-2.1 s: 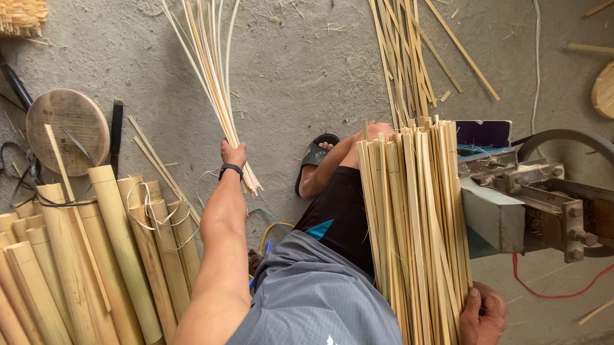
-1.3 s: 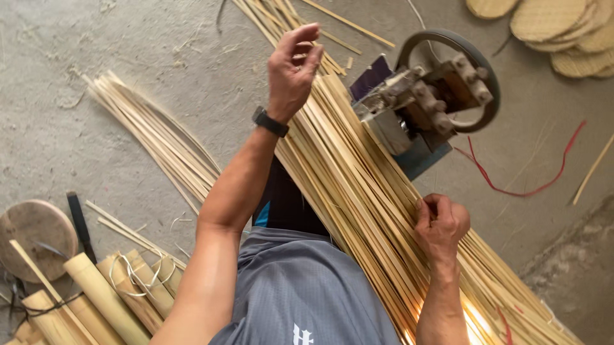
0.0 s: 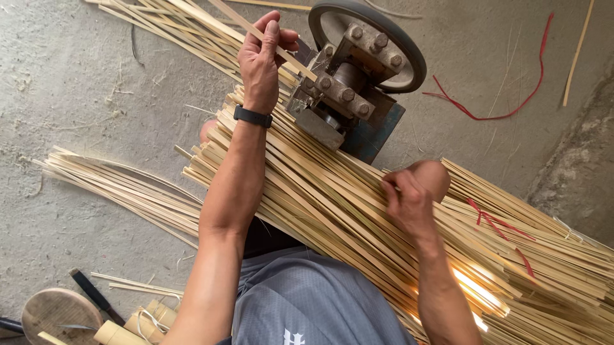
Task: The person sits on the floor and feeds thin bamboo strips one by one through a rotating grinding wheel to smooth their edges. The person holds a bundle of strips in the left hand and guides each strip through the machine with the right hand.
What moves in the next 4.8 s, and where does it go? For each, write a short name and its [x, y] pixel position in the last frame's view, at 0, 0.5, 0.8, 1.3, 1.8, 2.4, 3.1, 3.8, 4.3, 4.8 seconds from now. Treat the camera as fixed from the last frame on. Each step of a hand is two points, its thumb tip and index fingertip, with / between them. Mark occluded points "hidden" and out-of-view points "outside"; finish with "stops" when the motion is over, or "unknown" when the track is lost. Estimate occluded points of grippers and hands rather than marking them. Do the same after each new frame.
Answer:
handful of flat bamboo strips: [257, 34] [216, 29] [238, 30] [243, 23] [236, 26] [237, 32] [236, 33] [246, 30] [250, 38] [245, 37]
flat bamboo strip: hidden [445, 176] [417, 148] [313, 70] [267, 45] hidden hidden hidden hidden hidden
flat bamboo strip: hidden hidden hidden hidden [457, 197] [382, 119] [269, 43] hidden hidden hidden
flat bamboo strip: hidden hidden hidden hidden hidden hidden [458, 211] [378, 119] [274, 38] hidden
flat bamboo strip: hidden hidden hidden hidden hidden hidden hidden hidden [445, 176] [393, 128]
left hand: [269, 27]/[277, 13] [233, 27]/[241, 11] [246, 25]/[257, 14] [253, 17]/[264, 19] [237, 19]/[253, 16] [252, 19]/[251, 11] [237, 18]/[253, 15] [256, 18]/[266, 17] [256, 20]/[269, 16] [235, 20]/[252, 12]
right hand: [382, 177]/[385, 179] [489, 211]/[492, 209] [442, 176]/[450, 162] [375, 182]/[379, 179] [480, 211]/[485, 204] [401, 175]/[410, 167] [467, 221]/[472, 210] [407, 190]/[415, 179] [443, 183]/[443, 176] [400, 156]/[406, 143]

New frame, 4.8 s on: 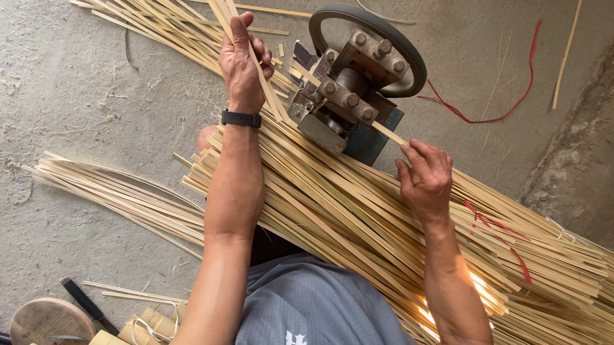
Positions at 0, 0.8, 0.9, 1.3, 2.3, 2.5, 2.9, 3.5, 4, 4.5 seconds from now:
handful of flat bamboo strips: [245, 43] [247, 42] [242, 43] [233, 45] [246, 45] [248, 45] [238, 45] [245, 43] [248, 42] [227, 45]
flat bamboo strip: [389, 133] [277, 48] [267, 48] hidden hidden hidden hidden hidden hidden hidden
flat bamboo strip: hidden [431, 202] [450, 206] [431, 165] [282, 46] [275, 44] [262, 46] hidden hidden hidden
flat bamboo strip: hidden hidden hidden hidden hidden hidden [452, 204] [389, 134] [271, 50] hidden
flat bamboo strip: hidden hidden hidden hidden hidden hidden hidden hidden [427, 191] [409, 151]
left hand: [235, 27]/[251, 19] [252, 28]/[257, 18] [243, 26]/[253, 17] [219, 24]/[233, 11] [254, 22]/[257, 11] [255, 22]/[258, 10] [233, 21]/[240, 7] [259, 28]/[256, 15] [253, 21]/[262, 19] [210, 23]/[226, 13]
right hand: [396, 160]/[401, 148] [439, 211]/[441, 201] [466, 216]/[472, 209] [456, 192]/[463, 183] [397, 201]/[402, 192] [406, 208]/[410, 201] [477, 217]/[478, 212] [422, 183]/[436, 166] [435, 198]/[437, 194] [423, 168]/[426, 157]

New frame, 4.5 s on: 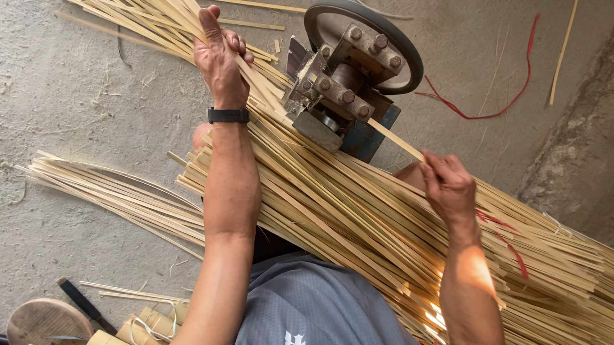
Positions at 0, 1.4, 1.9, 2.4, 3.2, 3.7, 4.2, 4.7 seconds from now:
handful of flat bamboo strips: [223, 43] [233, 43] [245, 45] [233, 47] [245, 45] [241, 46] [232, 43] [243, 44]
flat bamboo strip: hidden [396, 136] [289, 52] [262, 58] hidden hidden hidden hidden
flat bamboo strip: hidden hidden hidden [448, 177] [312, 77] [274, 51] hidden hidden
flat bamboo strip: hidden hidden hidden hidden hidden [434, 198] [429, 161] [315, 70]
left hand: [204, 21]/[221, 10] [233, 25]/[236, 16] [252, 21]/[255, 13] [223, 21]/[234, 22] [256, 25]/[254, 10] [243, 20]/[251, 18] [227, 21]/[234, 21] [249, 23]/[250, 12]
right hand: [422, 165]/[424, 154] [426, 167]/[434, 158] [382, 193]/[383, 192] [495, 210]/[499, 208] [385, 191]/[386, 189] [456, 205]/[455, 202] [458, 182]/[461, 178] [382, 193]/[383, 191]

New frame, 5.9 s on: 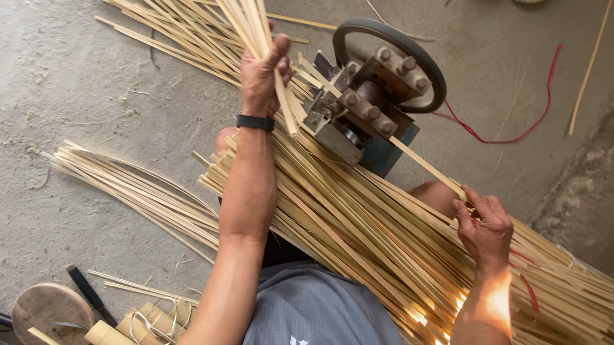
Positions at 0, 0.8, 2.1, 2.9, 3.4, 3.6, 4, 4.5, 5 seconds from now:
flat bamboo strip: [417, 158] [305, 66] hidden hidden hidden hidden hidden hidden hidden
flat bamboo strip: hidden hidden [388, 137] [287, 55] hidden hidden hidden hidden hidden
flat bamboo strip: hidden hidden hidden [479, 217] [443, 183] [407, 152] [336, 86] [294, 57] hidden
flat bamboo strip: hidden hidden hidden hidden hidden hidden hidden [420, 220] [448, 186]
left hand: [277, 40]/[274, 27] [291, 45]/[289, 41] [294, 44]/[285, 25] [258, 28]/[272, 25] [266, 36]/[267, 25] [287, 43]/[276, 24] [282, 36]/[283, 23] [275, 32]/[279, 24] [249, 27]/[256, 21]
right hand: [455, 202]/[465, 188] [392, 223]/[394, 217] [422, 203]/[435, 189] [492, 233]/[497, 228] [464, 206]/[471, 198] [417, 192]/[427, 179] [390, 200]/[392, 197] [428, 227]/[430, 220] [466, 205]/[473, 197]

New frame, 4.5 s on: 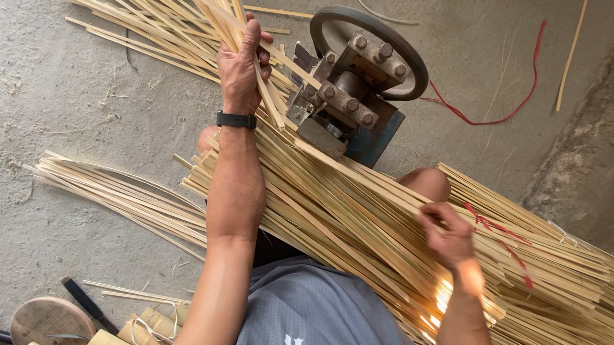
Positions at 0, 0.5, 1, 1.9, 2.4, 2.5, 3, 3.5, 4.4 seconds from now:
handful of flat bamboo strips: [242, 43] [229, 45] [242, 43] [232, 43] [242, 45] [242, 42] [243, 44] stops
flat bamboo strip: [413, 209] [438, 173] [345, 99] hidden hidden hidden hidden hidden hidden
flat bamboo strip: hidden hidden hidden [451, 179] [376, 128] [346, 104] [272, 49] hidden hidden
flat bamboo strip: hidden hidden hidden hidden hidden hidden [428, 208] [446, 180] [272, 48]
left hand: [250, 27]/[255, 18] [223, 23]/[231, 17] [254, 32]/[252, 14] [229, 24]/[235, 15] [256, 32]/[252, 14] [256, 30]/[251, 14] [255, 30]/[252, 17] [237, 26]/[242, 13] [249, 32]/[244, 12]
right hand: [420, 215]/[422, 208] [457, 191]/[463, 183] [380, 199]/[382, 193] [493, 202]/[492, 206] [376, 198]/[381, 190] [376, 198]/[381, 195] [432, 221]/[436, 218] [482, 209]/[487, 205] [446, 215]/[445, 209]

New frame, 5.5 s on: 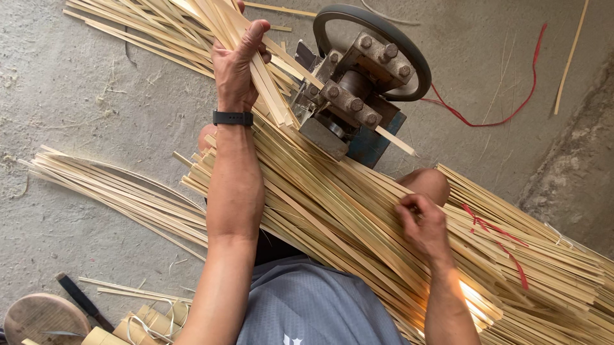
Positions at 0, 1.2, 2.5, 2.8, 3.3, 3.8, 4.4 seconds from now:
flat bamboo strip: hidden hidden [459, 218] [459, 185] [377, 126] [279, 51] hidden
flat bamboo strip: hidden hidden hidden hidden hidden [409, 192] [405, 147]
left hand: [256, 30]/[245, 5] [265, 31]/[263, 24] [242, 23]/[243, 29] [247, 30]/[240, 22] [261, 30]/[251, 20] [258, 30]/[247, 18] [241, 27]/[243, 24]
right hand: [397, 206]/[400, 203] [382, 203]/[385, 198] [476, 229]/[483, 221] [495, 220]/[500, 218] [395, 195]/[398, 187] [416, 204]/[413, 200] [415, 171]/[421, 159]

